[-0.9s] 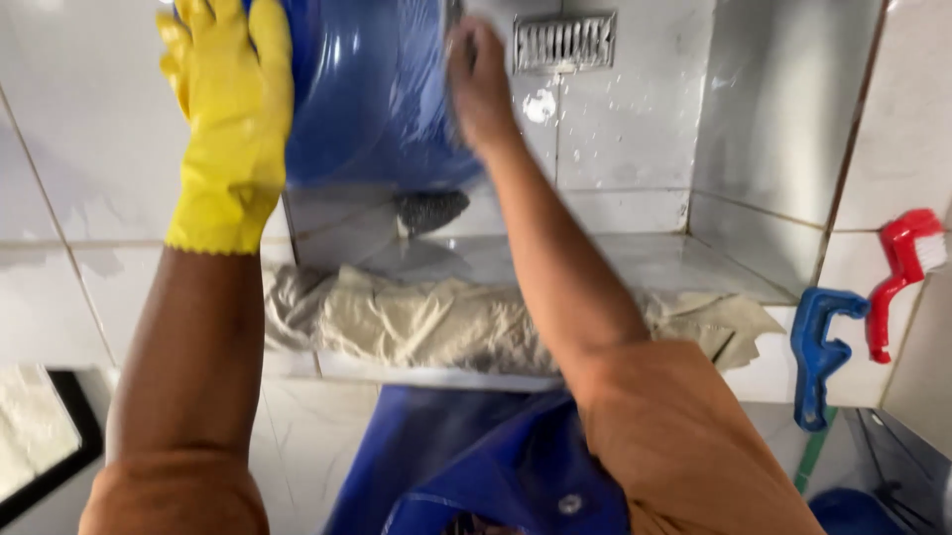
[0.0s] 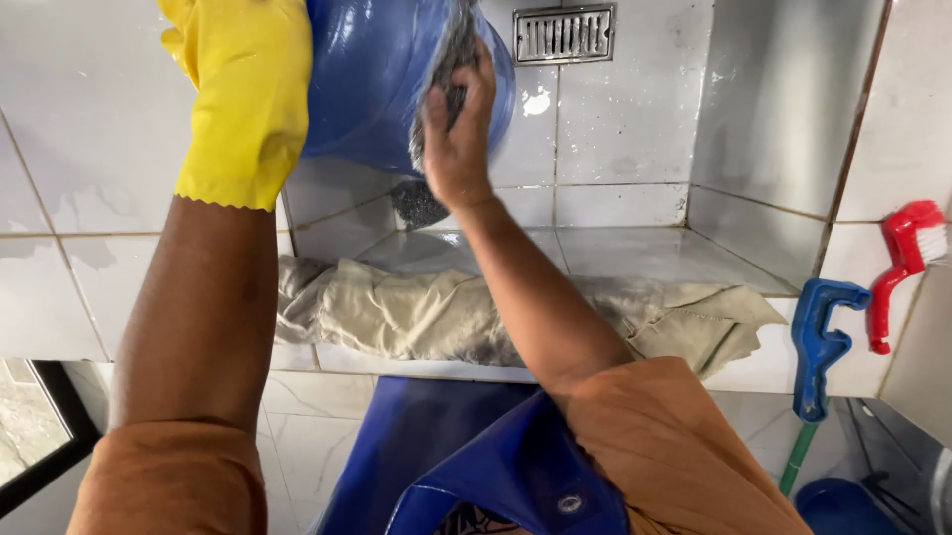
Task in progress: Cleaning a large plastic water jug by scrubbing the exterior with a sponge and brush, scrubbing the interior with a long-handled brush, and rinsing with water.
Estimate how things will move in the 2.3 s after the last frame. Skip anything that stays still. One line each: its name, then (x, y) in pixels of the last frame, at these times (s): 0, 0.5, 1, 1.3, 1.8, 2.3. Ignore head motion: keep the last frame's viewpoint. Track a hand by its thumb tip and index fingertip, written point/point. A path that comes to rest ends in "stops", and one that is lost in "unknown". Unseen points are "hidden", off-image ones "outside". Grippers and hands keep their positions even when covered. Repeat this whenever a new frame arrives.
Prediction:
gray scrubbing sponge: (445, 82) (466, 86) (445, 65) (434, 79) (445, 53) (420, 70)
left hand: outside outside outside outside outside (272, 27)/outside
right hand: (419, 108)/(429, 95) (441, 91)/(450, 82) (437, 54)/(447, 41) (434, 56)/(440, 52) (432, 64)/(427, 67) (422, 62)/(420, 47)

